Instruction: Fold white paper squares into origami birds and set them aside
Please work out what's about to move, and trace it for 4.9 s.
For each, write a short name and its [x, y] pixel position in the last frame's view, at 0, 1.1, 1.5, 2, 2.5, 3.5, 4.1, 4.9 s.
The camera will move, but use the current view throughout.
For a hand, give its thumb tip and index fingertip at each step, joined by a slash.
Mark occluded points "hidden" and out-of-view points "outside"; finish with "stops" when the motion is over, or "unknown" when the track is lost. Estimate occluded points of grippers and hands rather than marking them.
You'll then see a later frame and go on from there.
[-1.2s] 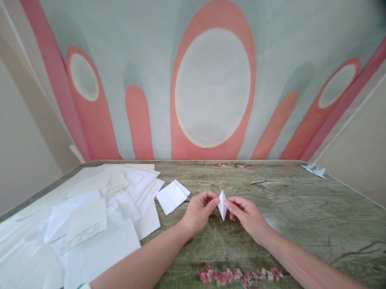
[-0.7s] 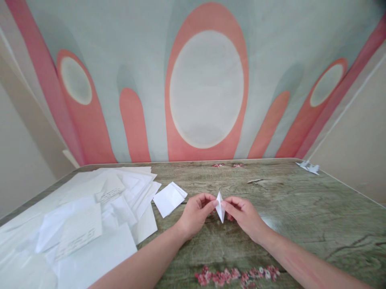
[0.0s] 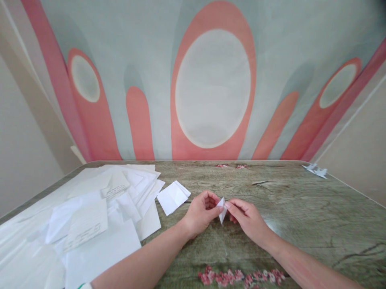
partly folded white origami bird: [223, 210] [223, 212] [226, 209] [225, 209] [226, 211] [224, 205] [224, 207] [226, 202]
left hand: [226, 210]/[218, 204] [228, 212]/[219, 203] [228, 209]/[223, 208] [226, 208]/[224, 212] [227, 211]/[223, 218] [226, 208]/[223, 211] [227, 209]/[223, 212] [230, 216]/[226, 209]
right hand: [227, 205]/[227, 215] [224, 209]/[224, 208] [226, 204]/[226, 211] [226, 204]/[225, 211] [226, 206]/[227, 211] [227, 203]/[226, 210] [225, 204]/[224, 208] [227, 200]/[226, 206]

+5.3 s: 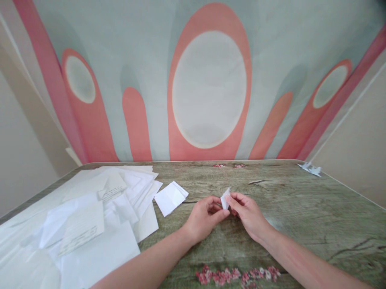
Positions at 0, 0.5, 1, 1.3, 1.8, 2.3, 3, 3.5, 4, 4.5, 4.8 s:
partly folded white origami bird: [226, 200] [224, 206] [222, 207] [220, 205] [222, 203] [221, 203] [221, 205] [220, 206] [218, 204] [219, 203] [218, 207]
left hand: [228, 211]/[225, 208] [221, 201]/[221, 210] [222, 205]/[219, 210] [220, 203]/[218, 209] [218, 200]/[219, 207] [219, 200]/[219, 207] [219, 202]/[222, 207] [221, 204]/[222, 207] [219, 201]/[218, 206] [220, 201]/[219, 206] [222, 205]/[218, 206]
right hand: [227, 197]/[225, 203] [224, 201]/[224, 209] [223, 203]/[222, 209] [222, 204]/[221, 209] [224, 201]/[223, 207] [224, 201]/[223, 207] [221, 203]/[219, 206] [223, 204]/[224, 208] [222, 205]/[221, 208] [222, 204]/[223, 211] [221, 208]/[224, 216]

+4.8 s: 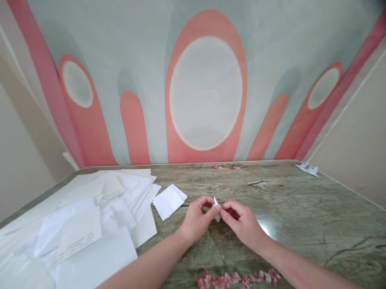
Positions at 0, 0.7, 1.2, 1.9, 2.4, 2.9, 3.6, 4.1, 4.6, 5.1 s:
partly folded white origami bird: [217, 210] [218, 212] [217, 215] [217, 214] [220, 206] [217, 204] [216, 204] [222, 203] stops
left hand: [220, 208]/[217, 209] [219, 207]/[217, 213] [220, 209]/[217, 213] [212, 198]/[218, 201] [222, 210]/[219, 207] [218, 203]/[217, 208] [218, 202]/[215, 204] [220, 210]/[217, 198] [219, 208]/[218, 197] [222, 213]/[223, 198]
right hand: [220, 211]/[222, 219] [222, 212]/[224, 221] [221, 214]/[225, 222] [220, 212]/[220, 222] [222, 206]/[218, 212] [219, 210]/[218, 213] [218, 212]/[219, 220] [219, 212]/[221, 218] [223, 203]/[220, 209] [225, 202]/[223, 209]

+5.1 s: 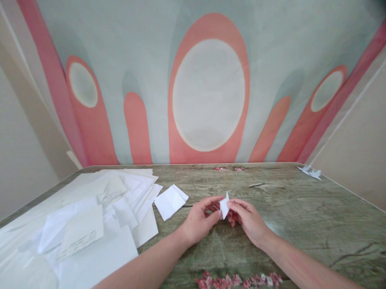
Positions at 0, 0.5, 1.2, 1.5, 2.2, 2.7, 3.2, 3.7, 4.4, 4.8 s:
partly folded white origami bird: [225, 206] [225, 210] [220, 206] [220, 205] [217, 207] [221, 210] [221, 210] [219, 206] stops
left hand: [223, 214]/[225, 200] [224, 214]/[225, 204] [220, 205]/[218, 207] [220, 208]/[216, 206] [222, 207]/[220, 209] [220, 205]/[223, 213] [221, 208]/[220, 215] [218, 203]/[217, 209] stops
right hand: [227, 203]/[225, 210] [226, 204]/[224, 213] [220, 212]/[220, 217] [221, 211]/[221, 218] [220, 212]/[222, 219] [223, 207]/[224, 214] [224, 209]/[225, 216] [227, 203]/[223, 207] stops

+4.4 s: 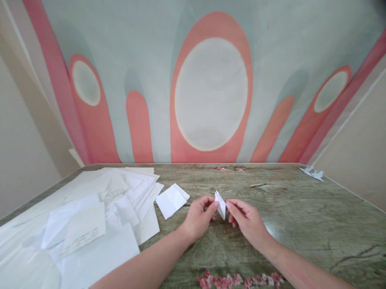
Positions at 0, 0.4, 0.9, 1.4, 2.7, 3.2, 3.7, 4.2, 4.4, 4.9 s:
partly folded white origami bird: [220, 205] [220, 205] [220, 205] [220, 205] [222, 208] [222, 208] [223, 208] [222, 209] [223, 209] [222, 213]
right hand: [228, 204]/[223, 206] [228, 205]/[223, 205] [227, 206]/[223, 206] [228, 206]/[222, 206] [225, 212]/[220, 206] [225, 210]/[220, 207] [225, 209]/[221, 208] [224, 209]/[223, 214] [224, 208]/[224, 215] [224, 211]/[225, 219]

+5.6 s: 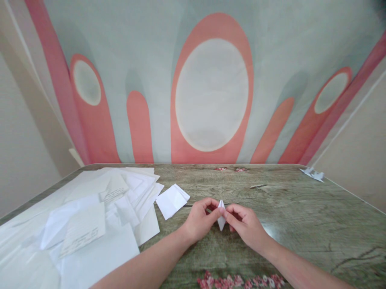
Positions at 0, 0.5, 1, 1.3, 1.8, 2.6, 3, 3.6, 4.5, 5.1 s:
right hand: [224, 212]/[226, 223] [224, 214]/[225, 223] [229, 207]/[224, 206] [228, 209]/[223, 204] [227, 213]/[221, 206] [227, 212]/[224, 211] [228, 212]/[224, 212] [231, 210]/[227, 212] [230, 212]/[228, 215] [231, 210]/[228, 211]

